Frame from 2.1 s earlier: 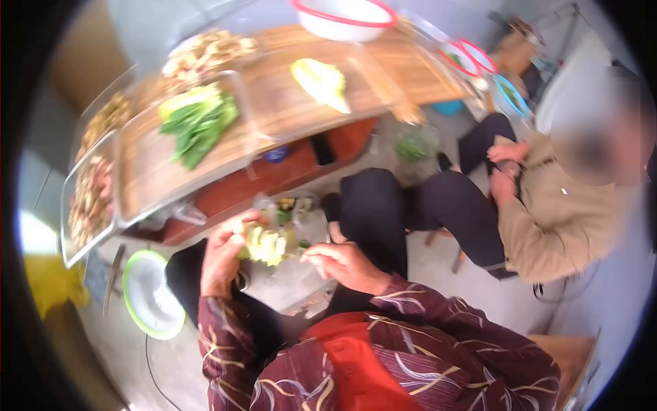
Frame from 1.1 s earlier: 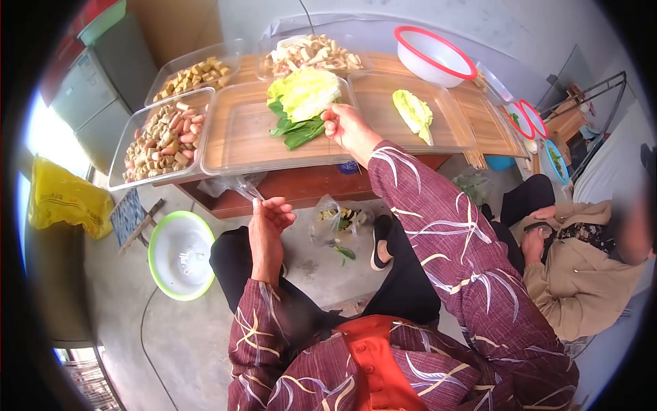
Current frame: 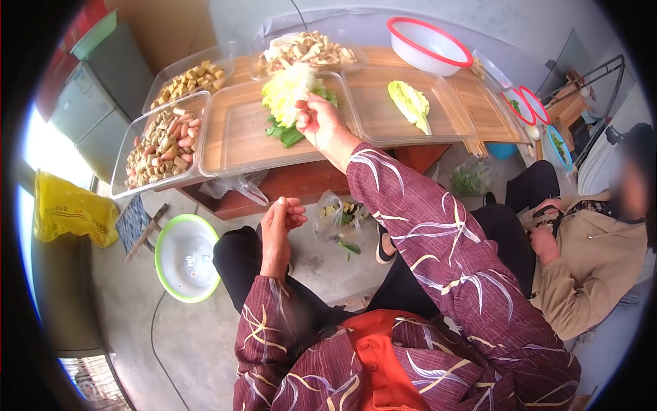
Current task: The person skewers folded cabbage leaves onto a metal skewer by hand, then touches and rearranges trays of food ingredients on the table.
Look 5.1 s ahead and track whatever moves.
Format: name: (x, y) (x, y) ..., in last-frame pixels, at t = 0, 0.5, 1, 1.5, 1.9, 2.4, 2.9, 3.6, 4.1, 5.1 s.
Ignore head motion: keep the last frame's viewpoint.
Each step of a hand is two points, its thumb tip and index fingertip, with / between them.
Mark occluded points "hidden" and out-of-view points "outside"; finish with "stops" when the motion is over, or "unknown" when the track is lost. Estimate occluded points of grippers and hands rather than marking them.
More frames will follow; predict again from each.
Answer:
left hand: (281, 199)/(297, 203) (297, 200)/(309, 205) (273, 194)/(276, 186) outside outside (305, 398)/(296, 403) (388, 184)/(396, 175) (382, 223)/(390, 210) stops
right hand: (304, 101)/(300, 92) (317, 117)/(318, 111) (481, 148)/(466, 123) (581, 245)/(598, 195) (563, 242)/(586, 190) (591, 255)/(615, 201) (431, 185)/(435, 171) (425, 185)/(427, 172) (422, 186)/(424, 174) (478, 166)/(476, 167)

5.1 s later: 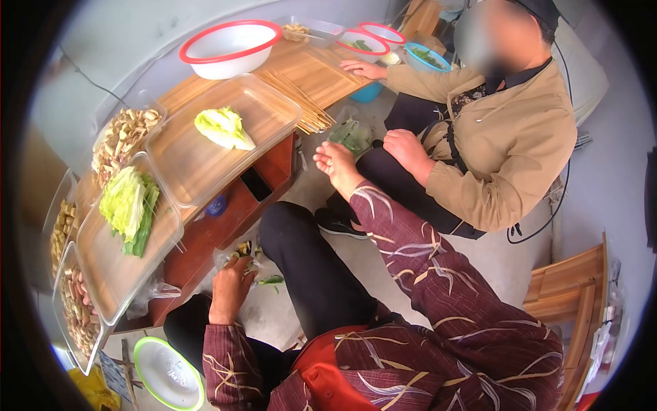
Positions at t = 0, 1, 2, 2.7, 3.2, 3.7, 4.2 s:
thin metal skewer: hidden (311, 124) (329, 152) (326, 222) (291, 277) (281, 253) (285, 237)
left hand: (254, 275)/(250, 261) (255, 277)/(251, 264) (254, 279)/(250, 265) (257, 242)/(255, 223) (209, 255)/(216, 240) (261, 306)/(267, 292) (174, 255)/(181, 240)
right hand: (324, 142)/(324, 144) (322, 131)/(322, 133) (343, 165)/(342, 170) (385, 283)/(385, 288) (361, 289)/(362, 295) (313, 233)/(288, 239) (294, 201)/(279, 208)

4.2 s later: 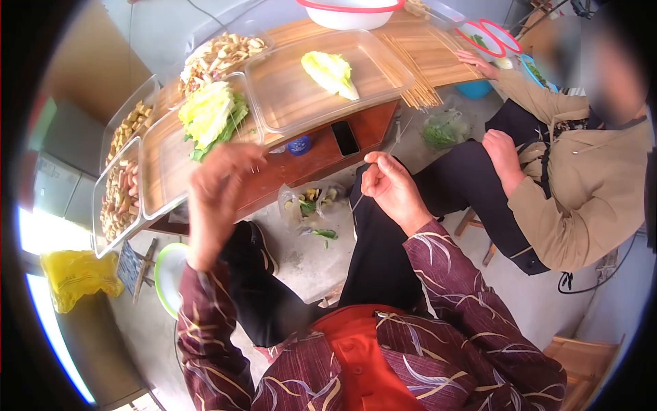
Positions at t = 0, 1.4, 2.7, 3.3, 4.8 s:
skewer packed with pale cabbage leaves: (208, 113) (208, 98) (190, 120) (183, 124) hidden
bunch of skewered dark green leaves: (225, 132) (225, 132) (197, 101) (166, 136) (167, 140)
thin metal skewer: (365, 191) (374, 174) (354, 179) (347, 183) (368, 170)
left hand: (248, 164)/(261, 153) (231, 114)/(219, 116) (173, 138)/(180, 135) (148, 173)/(153, 173) (329, 84)/(347, 77)
right hand: (387, 158)/(370, 160) (379, 163)/(361, 169) (358, 168)/(342, 174) (353, 168)/(338, 175) (366, 167)/(351, 174)

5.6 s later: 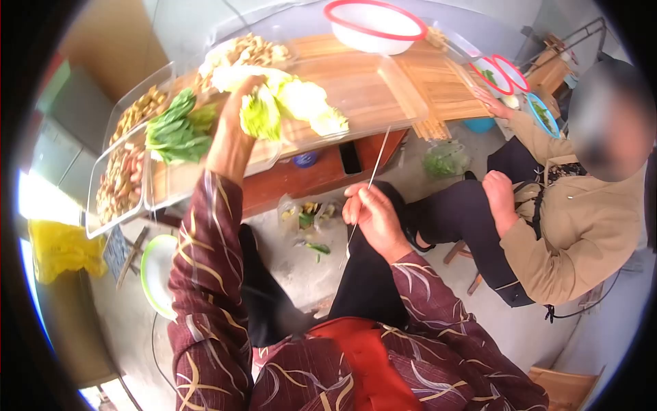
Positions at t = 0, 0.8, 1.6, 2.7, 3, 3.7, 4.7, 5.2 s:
thin metal skewer: (366, 195) hidden hidden (282, 191) (298, 200) hidden (295, 223) (303, 261)
bunch of pale cabbage leaves: (275, 100) (265, 227) (265, 226) (256, 239) (257, 240) (238, 241) (249, 239) (245, 236)
small pale cabbage leaf: hidden (323, 119) (322, 118) (280, 216) (286, 218) (310, 196) (270, 223) (262, 212)
left hand: (251, 77)/(260, 73) (257, 192)/(253, 195) (268, 195)/(262, 200) (266, 215)/(264, 207) (270, 216)/(266, 209) (229, 209)/(229, 203) (262, 216)/(258, 206) (244, 206)/(242, 198)
right hand: (365, 190)/(348, 192) (337, 126)/(347, 118) (333, 128)/(340, 123) (273, 210)/(272, 195) (277, 212)/(282, 209) (323, 173)/(319, 170) (277, 217)/(278, 215) (280, 247)/(274, 257)

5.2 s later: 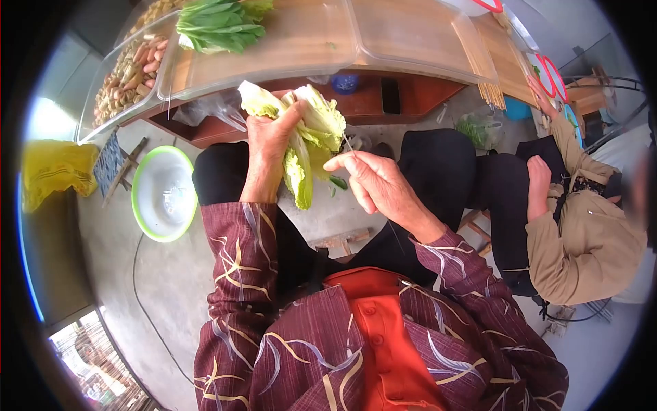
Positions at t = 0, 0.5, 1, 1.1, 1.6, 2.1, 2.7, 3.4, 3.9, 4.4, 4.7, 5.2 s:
thin metal skewer: (372, 185) (359, 178) (359, 178) (359, 178) (363, 180) (375, 166) (382, 153) (389, 144) (366, 181) (366, 181) (367, 181) (379, 174)
bunch of pale cabbage leaves: (289, 142) (289, 145) (290, 144) (290, 144) (290, 144) (304, 161) (316, 163) (300, 148) (294, 146) (294, 146) (294, 147) (304, 153)
small pale cabbage leaf: (321, 116) (326, 118) (326, 118) (326, 118) (332, 122) (352, 118) (369, 97) (363, 101) (337, 136) (339, 137) (339, 137) (349, 126)
left hand: (303, 104)/(298, 96) (308, 107)/(299, 97) (308, 109)/(298, 100) (309, 110)/(299, 101) (318, 118)/(309, 107) (328, 120)/(327, 107) (349, 143)/(345, 110) (323, 117)/(317, 110) (313, 110)/(305, 102) (313, 112)/(305, 103) (313, 112)/(307, 106) (336, 130)/(328, 119)
right hand: (349, 160)/(330, 173) (340, 156)/(321, 172) (340, 159)/(324, 177) (341, 158)/(324, 176) (341, 155)/(322, 172) (358, 137)/(340, 155) (354, 126)/(352, 131) (378, 121)/(365, 127) (352, 159)/(337, 159) unknown

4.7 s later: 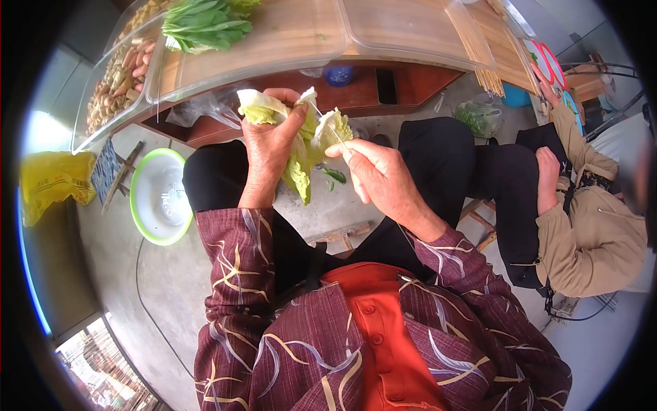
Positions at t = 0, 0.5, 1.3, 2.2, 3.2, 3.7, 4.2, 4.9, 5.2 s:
thin metal skewer: (363, 177) (376, 168) (372, 137) (398, 142) (393, 147) (394, 142) (468, 124) (374, 148) (387, 159)
bunch of pale cabbage leaves: (286, 144) (297, 150) (322, 186) (317, 176) (324, 172) (321, 176) (243, 145) (308, 178) (285, 163)
small pale cabbage leaf: (333, 132) (343, 120) (347, 93) (388, 91) (376, 97) (375, 96) (479, 71) (356, 102) (372, 116)
pale cabbage leaf piece: hidden hidden hidden hidden (359, 147) (357, 147) (440, 109) (339, 144) (301, 112)
left hand: (304, 107)/(298, 100) (329, 124)/(321, 113) (364, 168)/(367, 168) (332, 121)/(344, 122) (348, 136)/(342, 133) (343, 130)/(335, 134) (219, 95)/(229, 91) (335, 134)/(331, 125) (291, 110)/(288, 105)
right hand: (348, 152)/(332, 155) (357, 139)/(342, 148) (363, 127)/(342, 111) (383, 121)/(378, 119) (366, 131)/(368, 131) (368, 131)/(369, 132) (459, 96)/(457, 90) (351, 131)/(345, 128) (383, 138)/(365, 142)

